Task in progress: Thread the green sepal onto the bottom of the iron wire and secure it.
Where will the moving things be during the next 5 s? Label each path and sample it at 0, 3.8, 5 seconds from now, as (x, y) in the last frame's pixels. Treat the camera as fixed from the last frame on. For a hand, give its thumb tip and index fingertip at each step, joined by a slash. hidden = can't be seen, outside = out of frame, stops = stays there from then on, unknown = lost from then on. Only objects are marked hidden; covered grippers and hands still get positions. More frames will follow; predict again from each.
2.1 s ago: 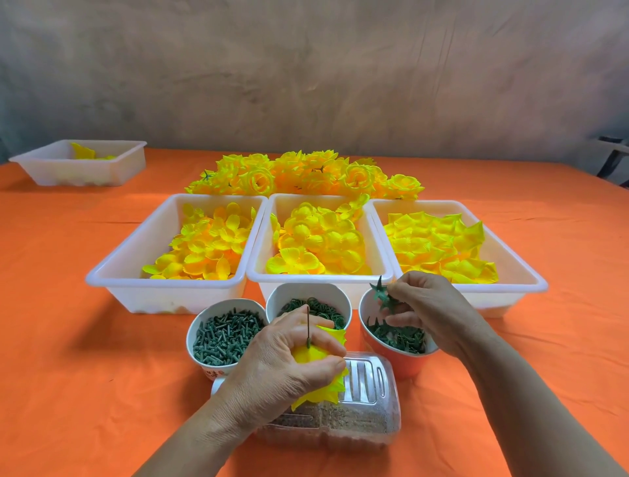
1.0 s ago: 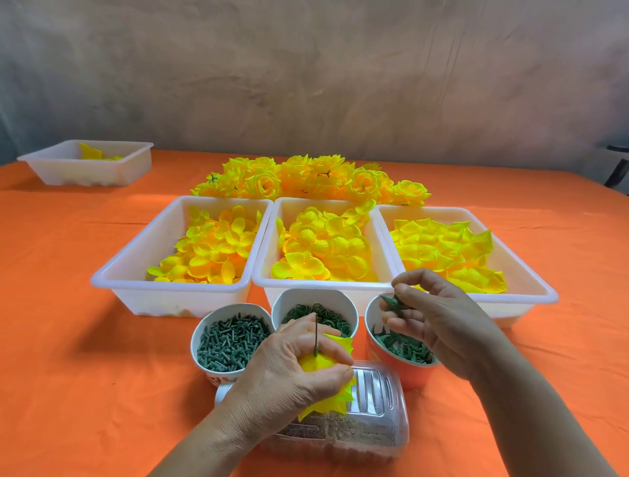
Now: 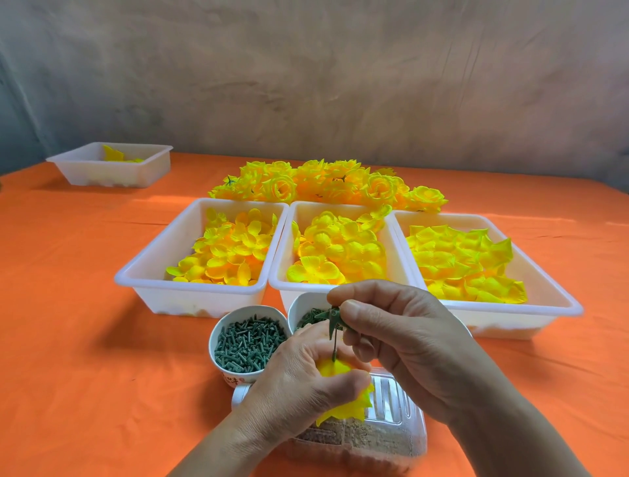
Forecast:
green star-shaped sepal: (336, 319) (332, 365) hidden
left hand: (373, 375)/(372, 368) (368, 410)/(364, 341) outside
right hand: (341, 314)/(324, 304) (332, 373)/(326, 365) (332, 364)/(326, 350)

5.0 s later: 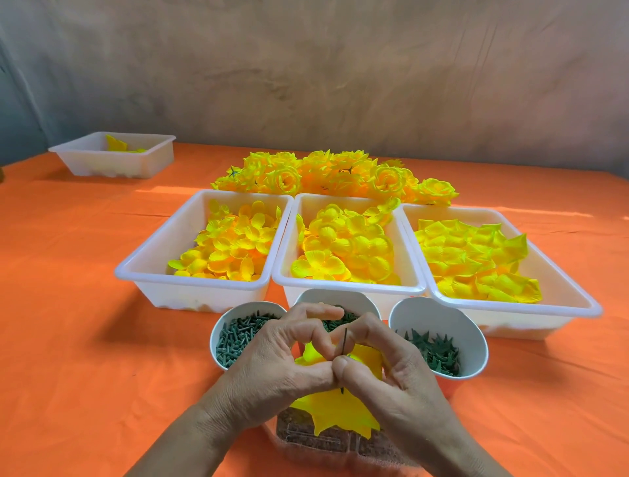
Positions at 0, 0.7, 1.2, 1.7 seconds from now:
yellow fabric rose: (337, 391) (338, 392) (333, 389) (377, 248)
green star-shaped sepal: hidden hidden (335, 368) (385, 218)
left hand: outside (351, 378)/(338, 368) (310, 339)/(323, 332) (290, 277)/(320, 293)
right hand: (337, 369)/(331, 353) (338, 370)/(333, 347) (335, 367)/(338, 367) (386, 209)/(381, 213)

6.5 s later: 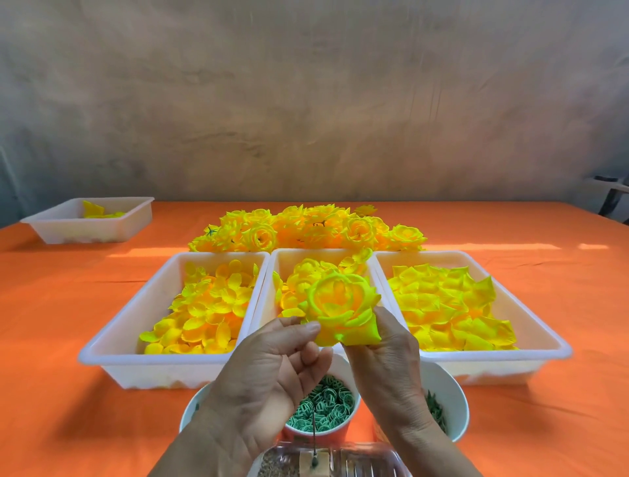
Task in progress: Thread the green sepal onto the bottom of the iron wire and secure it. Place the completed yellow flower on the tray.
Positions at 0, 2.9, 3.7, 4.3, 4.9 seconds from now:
yellow fabric rose: (341, 307) (321, 306) (385, 213) (358, 232) (358, 232)
left hand: (326, 332)/(319, 318) (327, 311)/(326, 286) (295, 299)/(301, 297) (309, 317)/(307, 312) (286, 311)/(290, 309)
right hand: (343, 324)/(348, 327) (345, 294)/(334, 290) (397, 219)/(395, 220) (377, 211)/(373, 216) (387, 270)/(376, 268)

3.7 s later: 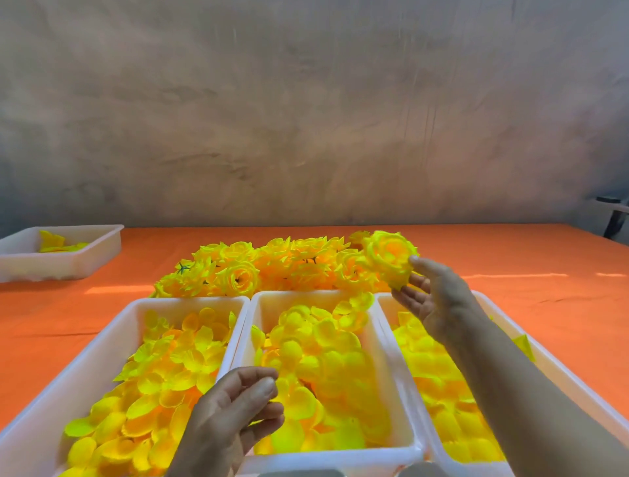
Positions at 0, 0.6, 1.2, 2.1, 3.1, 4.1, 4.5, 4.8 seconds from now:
yellow fabric rose: (390, 256) (355, 271) stops
left hand: (273, 393)/(284, 380) (292, 424)/(291, 406) (257, 422)/(264, 415) outside outside outside outside outside
right hand: (405, 261)/(402, 262) (376, 246)/(372, 250) (397, 334)/(383, 332) outside outside outside outside outside

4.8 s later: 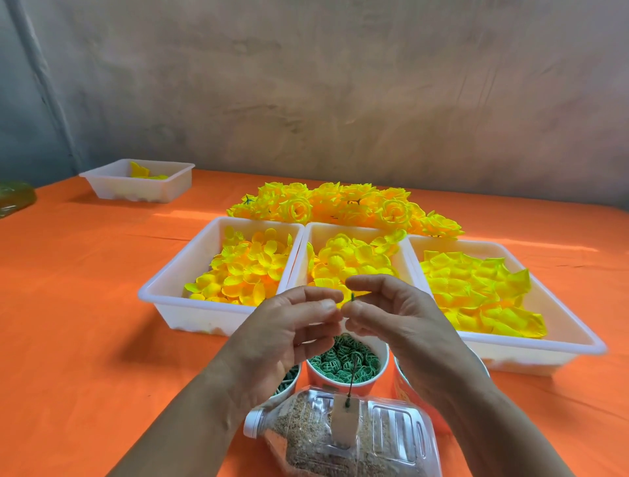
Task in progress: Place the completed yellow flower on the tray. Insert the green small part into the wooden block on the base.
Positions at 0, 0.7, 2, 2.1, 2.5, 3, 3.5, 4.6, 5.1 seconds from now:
small green plastic tube: (352, 298) (357, 351) (354, 348) (355, 348) (352, 370) (349, 395) stops
yellow four-lobed petal: hidden hidden hidden hidden hidden hidden hidden (264, 222) (277, 235)
left hand: (345, 314)/(346, 299) (362, 407)/(358, 395) (360, 407)/(354, 395) (361, 408)/(357, 395) (352, 419)/(351, 395) (302, 329)/(301, 319) (254, 270)/(251, 264) (264, 223)/(261, 225) (273, 224)/(274, 228)
right hand: (342, 312)/(342, 290) (355, 348)/(343, 333) (353, 358)/(338, 346) (351, 357)/(339, 348) (345, 400)/(344, 395) (360, 363)/(347, 349) (359, 289)/(360, 297) (359, 294)/(362, 306) (358, 289)/(356, 298)

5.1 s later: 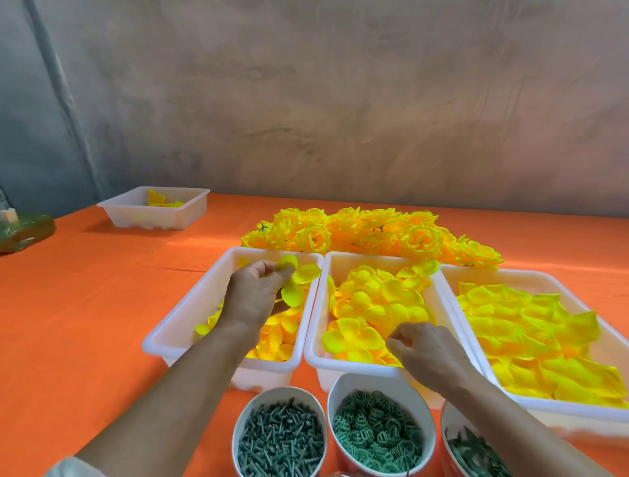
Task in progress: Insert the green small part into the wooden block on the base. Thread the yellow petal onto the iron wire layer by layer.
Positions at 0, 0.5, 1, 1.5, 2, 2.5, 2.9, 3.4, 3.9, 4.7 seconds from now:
yellow four-lobed petal: (296, 277) (348, 350) (370, 403) (397, 422) (408, 462) (408, 473) (407, 475) (408, 475) (407, 472) outside
left hand: (291, 264)/(292, 269) (348, 321)/(356, 333) (375, 387)/(362, 379) (395, 431)/(378, 369) (413, 469)/(398, 398) outside/(397, 400) outside/(398, 409) outside/(397, 413) outside/(394, 411) outside/(393, 459)
right hand: (389, 336)/(388, 347) (348, 353)/(350, 354) (388, 400)/(381, 385) (443, 374)/(406, 357) (408, 441)/(403, 380) (410, 458)/(401, 393) (400, 462)/(400, 403) (398, 464)/(403, 410) (421, 456)/(408, 385) (397, 472)/(396, 443)

